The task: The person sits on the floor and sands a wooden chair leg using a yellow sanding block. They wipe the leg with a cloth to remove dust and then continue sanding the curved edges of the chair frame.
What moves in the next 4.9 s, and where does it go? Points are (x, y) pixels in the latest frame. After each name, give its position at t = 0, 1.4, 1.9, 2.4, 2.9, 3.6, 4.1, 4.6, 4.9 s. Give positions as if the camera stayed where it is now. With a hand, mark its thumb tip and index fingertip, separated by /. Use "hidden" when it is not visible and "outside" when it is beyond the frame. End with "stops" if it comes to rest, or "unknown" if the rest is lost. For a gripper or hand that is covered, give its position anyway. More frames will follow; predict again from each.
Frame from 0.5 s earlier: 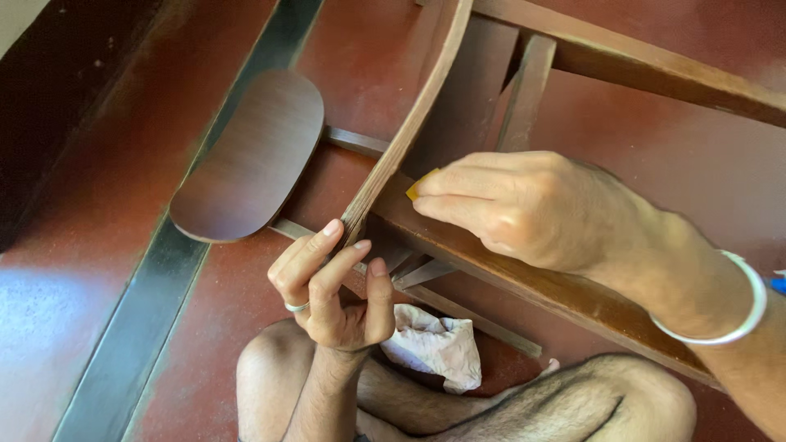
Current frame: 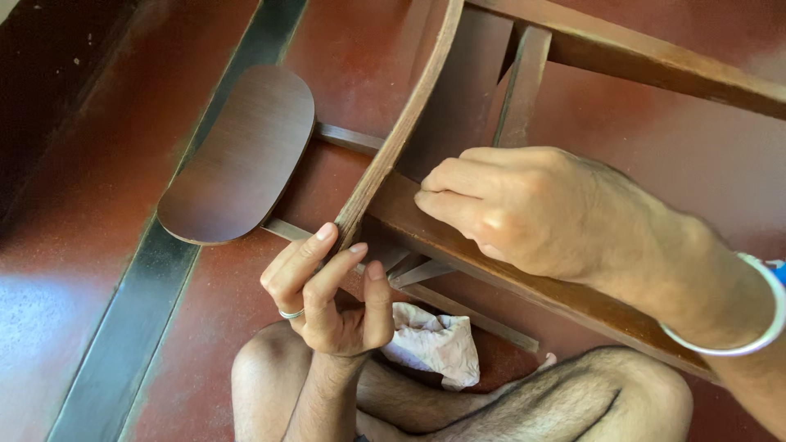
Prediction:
yellow sanding block: hidden hidden hidden hidden (385, 200) (396, 190) (394, 203) (431, 217) (398, 200)
left hand: (372, 260)/(359, 251) (341, 251)/(326, 224) (346, 249)/(332, 222) (346, 250)/(330, 225) (347, 248)/(331, 223) (343, 246)/(328, 218) (337, 246)/(321, 217) (331, 254)/(313, 224) (326, 255)/(309, 228)
right hand: (455, 216)/(426, 195) (409, 236)/(384, 222) (400, 246)/(379, 229) (402, 244)/(383, 227) (402, 247)/(377, 228) (428, 245)/(402, 220) (432, 243)/(406, 225) (454, 250)/(436, 235) (432, 237)/(409, 221)

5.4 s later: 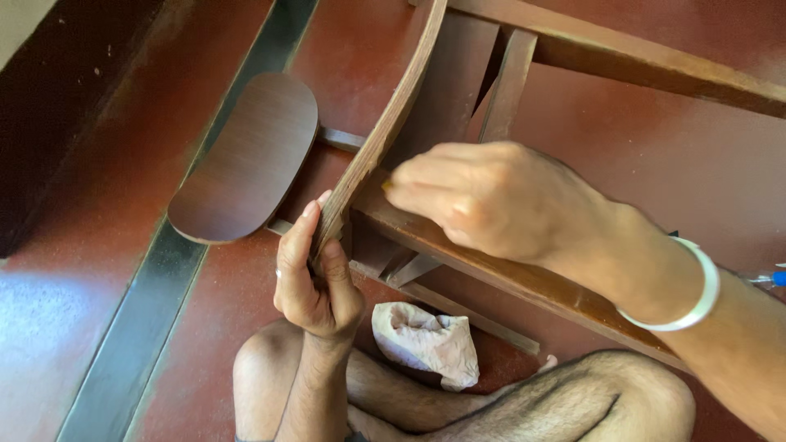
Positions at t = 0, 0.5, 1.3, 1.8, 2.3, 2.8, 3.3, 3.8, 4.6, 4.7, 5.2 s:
yellow sanding block: (389, 184) (415, 195) (416, 197) (454, 211) (420, 212) (415, 215) (458, 228) (454, 215) (456, 231) (435, 215) (432, 212)
right hand: (425, 207)/(405, 196) (462, 223)/(431, 207) (463, 219)/(432, 208) (478, 245)/(454, 224) (453, 263)/(427, 233) (451, 260)/(425, 235) (508, 255)/(466, 245) (500, 252)/(460, 232) (496, 246)/(463, 248) (485, 243)/(449, 239) (486, 245)/(451, 237)

